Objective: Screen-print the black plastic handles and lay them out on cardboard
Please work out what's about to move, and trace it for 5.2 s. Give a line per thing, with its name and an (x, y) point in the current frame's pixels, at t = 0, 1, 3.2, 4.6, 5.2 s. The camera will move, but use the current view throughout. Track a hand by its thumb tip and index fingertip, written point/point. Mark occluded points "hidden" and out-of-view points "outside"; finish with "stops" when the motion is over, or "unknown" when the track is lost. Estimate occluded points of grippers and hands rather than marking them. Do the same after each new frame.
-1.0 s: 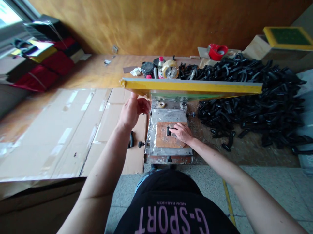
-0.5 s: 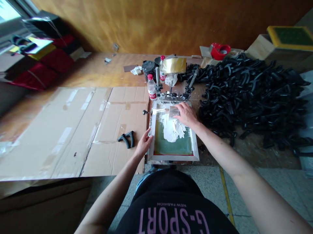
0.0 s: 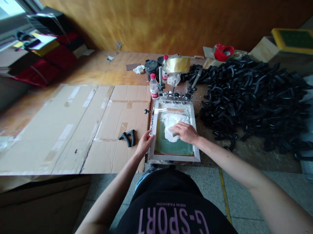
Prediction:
screen-printing frame with yellow edge: (174, 131) (199, 94) stops
ink-covered squeegee: (174, 130) hidden (179, 91) stops
left hand: (154, 135)/(153, 130) (168, 128)/(172, 131) (175, 137)/(172, 135) (176, 134)/(174, 134) (176, 134)/(173, 134)

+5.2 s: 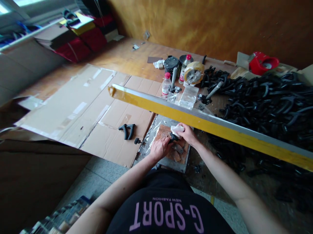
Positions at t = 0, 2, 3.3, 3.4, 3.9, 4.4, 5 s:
screen-printing frame with yellow edge: (196, 117) (196, 117) (187, 134) (173, 145) (170, 141) (169, 142) (198, 113)
ink-covered squeegee: (189, 97) (189, 97) (189, 97) (189, 97) (172, 136) (173, 148) (182, 116)
black plastic handle: (173, 137) (212, 150) (201, 149) (201, 149) (201, 149) hidden hidden
left hand: (172, 144)/(170, 143) (204, 157)/(210, 148) (130, 102)/(148, 106) (136, 120)/(146, 124) (149, 139)/(150, 132) (149, 139)/(150, 132) (134, 97)/(149, 95)

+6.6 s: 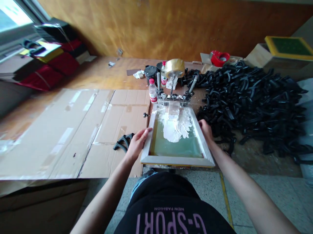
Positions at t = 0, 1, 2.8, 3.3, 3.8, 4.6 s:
screen-printing frame with yellow edge: (175, 135) (172, 135) (193, 96) (173, 135) (172, 134) (187, 114)
ink-covered squeegee: (174, 110) (173, 125) hidden (173, 115) (177, 138) (174, 99)
left hand: (148, 131)/(151, 129) (152, 139)/(150, 133) (135, 111)/(140, 112) (150, 139)/(150, 134) (152, 141)/(150, 135) (133, 105)/(147, 105)
right hand: (194, 123)/(191, 123) (172, 130)/(169, 126) (178, 139)/(173, 134) (191, 119)/(191, 113) (178, 138)/(176, 140) (192, 118)/(193, 119)

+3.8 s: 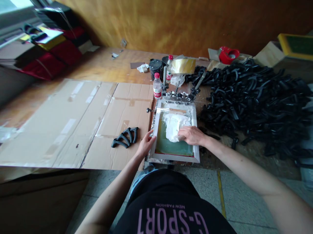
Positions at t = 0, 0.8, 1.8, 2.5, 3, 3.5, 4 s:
screen-printing frame with yellow edge: (175, 131) (192, 112) (205, 94) (180, 133) (174, 131) (175, 132) (197, 105)
ink-covered squeegee: (181, 135) (183, 95) (183, 95) (183, 95) (177, 131) (181, 134) (182, 89)
black plastic handle: hidden (178, 133) (114, 148) stops
left hand: (155, 137)/(153, 131) (141, 99)/(154, 99) (122, 144)/(124, 152) (147, 123)/(155, 123) (155, 136)/(154, 131) (155, 135)/(153, 131) (143, 94)/(155, 96)
right hand: (182, 135)/(179, 137) (196, 115)/(198, 116) (198, 133)/(196, 127) unknown

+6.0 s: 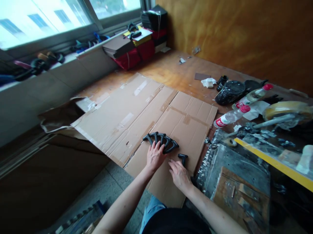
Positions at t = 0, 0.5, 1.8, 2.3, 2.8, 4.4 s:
screen-printing frame with yellow edge: (279, 162) (279, 162) (279, 162) (279, 162) (262, 215) outside
black plastic handle: (171, 146) (181, 100) (190, 103) stops
black plastic handle: (166, 143) (177, 97) (187, 102) stops
black plastic handle: (161, 139) (173, 95) (183, 100) stops
black plastic handle: (155, 137) (170, 90) (178, 98) stops
black plastic handle: (148, 138) (164, 92) (172, 97) stops
black plastic handle: hidden hidden outside (252, 208) hidden (256, 207)
left hand: (166, 153)/(165, 144) (178, 105)/(176, 101) (173, 145)/(164, 140) (246, 176)/(236, 163) (249, 202)/(237, 188) (296, 219)/(279, 208)
right hand: (172, 168)/(168, 162) (172, 166)/(167, 162) outside (264, 219)/(251, 206) outside/(303, 213) (256, 209)/(258, 211)

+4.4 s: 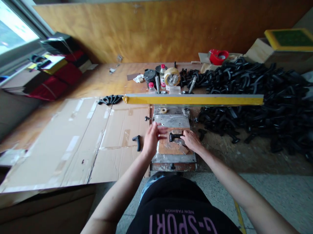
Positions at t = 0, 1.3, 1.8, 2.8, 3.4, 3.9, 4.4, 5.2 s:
screen-printing frame with yellow edge: (188, 100) (177, 138) (173, 136) (188, 101) (182, 100) (182, 100) (178, 137) (174, 137)
ink-covered squeegee: (175, 90) (175, 90) (174, 139) hidden (175, 91) (175, 91) (175, 91) (175, 143)
black plastic handle: (176, 136) (133, 144) stops
black plastic handle: hidden hidden hidden (177, 137) (128, 147) stops
black plastic handle: hidden hidden hidden hidden (210, 127) (180, 138) hidden hidden
left hand: (158, 123)/(164, 126) (147, 133)/(152, 131) (155, 143)/(154, 138) (134, 106)/(146, 103) (134, 147)/(137, 151) (136, 130)/(137, 136) (147, 133)/(152, 132) (155, 143)/(153, 138)
right hand: (180, 138)/(182, 138) (198, 125)/(193, 122) (177, 138)/(175, 140) (188, 129)/(190, 129) (211, 129)/(206, 128) (185, 137)/(179, 134) (198, 124)/(194, 122) (178, 142)/(174, 142)

